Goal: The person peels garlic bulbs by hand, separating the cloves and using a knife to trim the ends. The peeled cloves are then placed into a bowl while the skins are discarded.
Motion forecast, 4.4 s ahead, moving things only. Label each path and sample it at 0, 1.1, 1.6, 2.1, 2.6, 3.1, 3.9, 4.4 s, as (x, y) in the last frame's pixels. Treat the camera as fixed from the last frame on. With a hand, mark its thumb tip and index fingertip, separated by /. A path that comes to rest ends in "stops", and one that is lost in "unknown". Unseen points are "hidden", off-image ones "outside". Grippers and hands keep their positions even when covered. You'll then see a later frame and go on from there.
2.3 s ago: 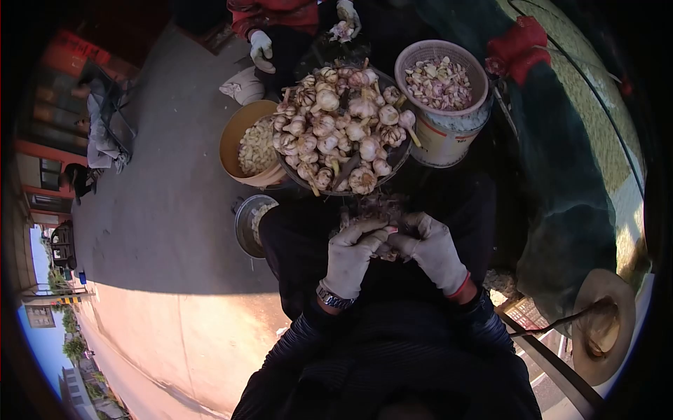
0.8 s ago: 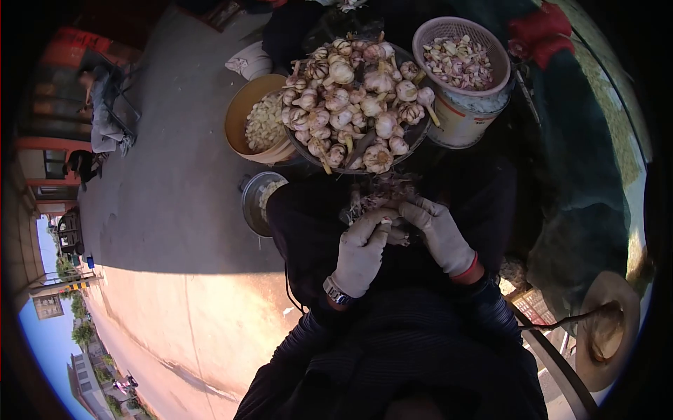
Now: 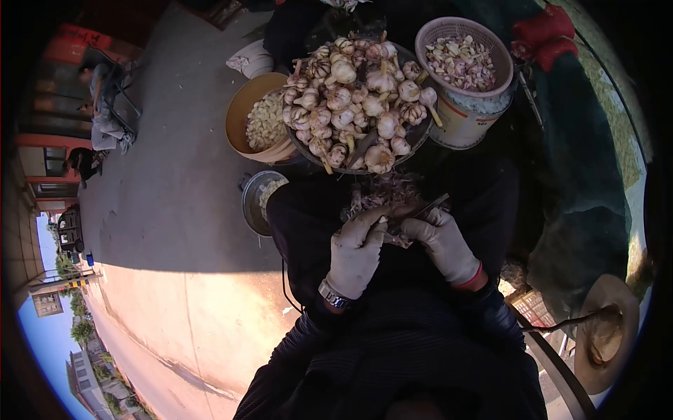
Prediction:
small paring knife: (423, 208) (436, 204) (436, 202) (441, 197) (452, 188) (391, 202) hidden hidden
garlic clove: (383, 220) (381, 218) (397, 229) (406, 222) (398, 218) (383, 213) (280, 207) (247, 205)
left hand: (384, 225)/(389, 211) (383, 220)/(388, 209) (394, 234)/(405, 220) (404, 233)/(410, 213) (379, 209)/(397, 201) (377, 212)/(389, 199) (259, 230)/(261, 221) (248, 204)/(243, 197)
right hand: (409, 220)/(400, 216) (415, 229)/(411, 225) (418, 223)/(412, 214) (417, 215)/(416, 209) (447, 189)/(435, 191) (390, 223)/(389, 223) (303, 257)/(304, 256) (351, 218)/(355, 220)

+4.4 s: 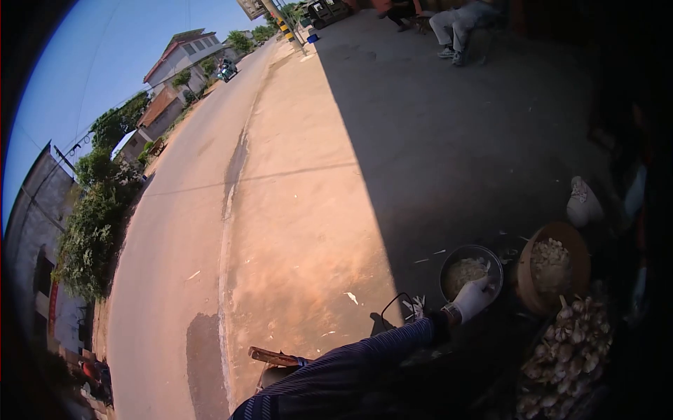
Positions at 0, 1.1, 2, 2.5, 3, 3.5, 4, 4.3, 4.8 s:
whole garlic bulb: (529, 406) (529, 406) (529, 406) (529, 406) (529, 406) (530, 409) outside outside outside
left hand: (490, 288)/(496, 278) (507, 384)/(517, 377) (522, 392)/(526, 381) (518, 389)/(512, 388) (510, 416)/(531, 407) (515, 413)/(542, 411) outside outside outside
right hand: (497, 415)/(492, 411) outside outside outside outside outside outside outside outside

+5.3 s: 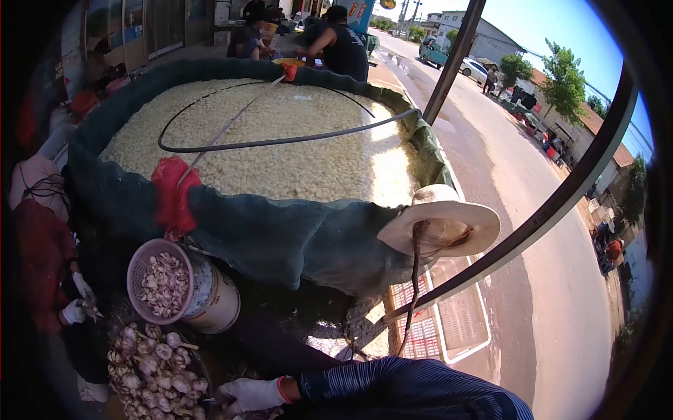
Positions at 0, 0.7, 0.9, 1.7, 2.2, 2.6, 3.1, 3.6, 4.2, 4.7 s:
small paring knife: (211, 399) hidden hidden outside outside outside outside outside outside outside
left hand: outside/(223, 407) (227, 416)/(211, 410) outside/(212, 414) outside outside outside outside outside outside outside
right hand: (228, 412)/(220, 404) (239, 398)/(232, 395) (238, 403)/(227, 401) outside outside outside outside outside outside outside

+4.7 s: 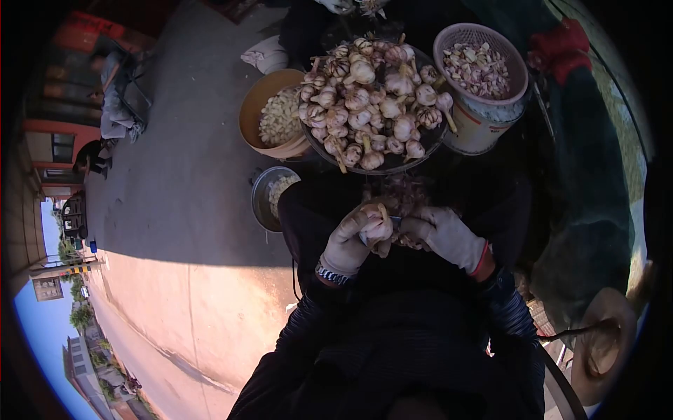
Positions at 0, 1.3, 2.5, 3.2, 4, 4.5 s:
small paring knife: (397, 218) hidden (413, 201) (440, 195) (438, 186) (426, 185)
whole garlic bulb: (375, 224) (389, 226) (391, 225) (403, 214) (397, 208) (392, 203)
left hand: (356, 214)/(391, 208) (369, 206)/(396, 220) (383, 202)/(392, 220) (409, 235)/(414, 205) (387, 226)/(394, 191) (393, 224)/(393, 183)
right hand: (410, 228)/(404, 229) (397, 258)/(399, 242) (405, 221)/(401, 211) (425, 209)/(421, 212) (428, 193)/(423, 197) (414, 202)/(413, 190)

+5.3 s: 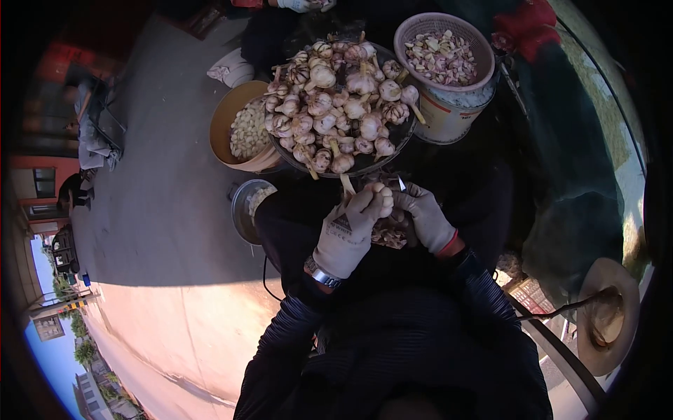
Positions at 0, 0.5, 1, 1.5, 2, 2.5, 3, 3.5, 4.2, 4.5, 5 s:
small paring knife: (403, 187) (403, 190) (394, 198) (387, 192) (379, 197) (383, 196) (372, 225) (371, 227) (382, 220) (383, 226) (384, 236)
whole garlic bulb: (379, 199) (386, 198) (374, 218) (363, 219) (356, 228) (351, 222) (349, 223) (353, 221) (361, 222) (357, 222) (349, 213)
left hand: (371, 216)/(382, 193) (384, 214)/(393, 203) (356, 220)/(345, 184) (355, 226)/(370, 201) (337, 228)/(366, 198) (343, 232)/(357, 192) (346, 239)/(351, 195) (351, 240)/(358, 195) (361, 246)/(368, 207) (357, 240)/(361, 202) (340, 220)/(349, 190)
right hand: (392, 192)/(386, 192) (396, 198)/(390, 203) (387, 204)/(386, 192) (373, 209)/(368, 201) (370, 216)/(365, 209) (376, 211)/(374, 200) (374, 235)/(370, 241) (374, 231)/(378, 246) (372, 243)/(371, 246) (365, 254)/(360, 246) (390, 246)/(379, 238)

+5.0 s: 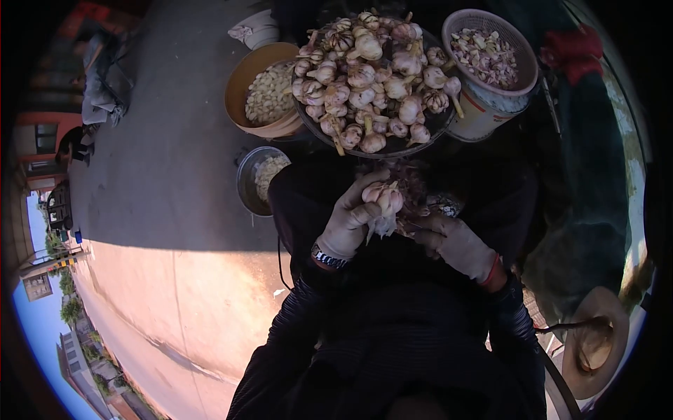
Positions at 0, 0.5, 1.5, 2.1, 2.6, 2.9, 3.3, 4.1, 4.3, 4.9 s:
small paring knife: (412, 228) (409, 219) (414, 211) (398, 217) (414, 219) (427, 220) (416, 220) (421, 209) (422, 206) (427, 219)
whole garlic bulb: (383, 198) (391, 204) (396, 205) (401, 200) (377, 192) (377, 197) (383, 202) (395, 203) (394, 205) (399, 214)
left hand: (375, 205)/(384, 174) (386, 214)/(396, 180) (393, 214)/(404, 194) (400, 205)/(405, 186) (356, 196)/(382, 175) (348, 196)/(377, 166) (364, 205)/(389, 170) (391, 224)/(399, 175) (395, 225)/(400, 177) (403, 232)/(410, 193)
right hand: (417, 239)/(406, 229) (414, 233)/(405, 228) (405, 226)/(399, 229) (396, 233)/(390, 220) (415, 242)/(407, 233) (430, 233)/(419, 225) (426, 227)/(417, 228) (422, 220)/(415, 228) (419, 215)/(408, 214) (413, 226)/(412, 244)

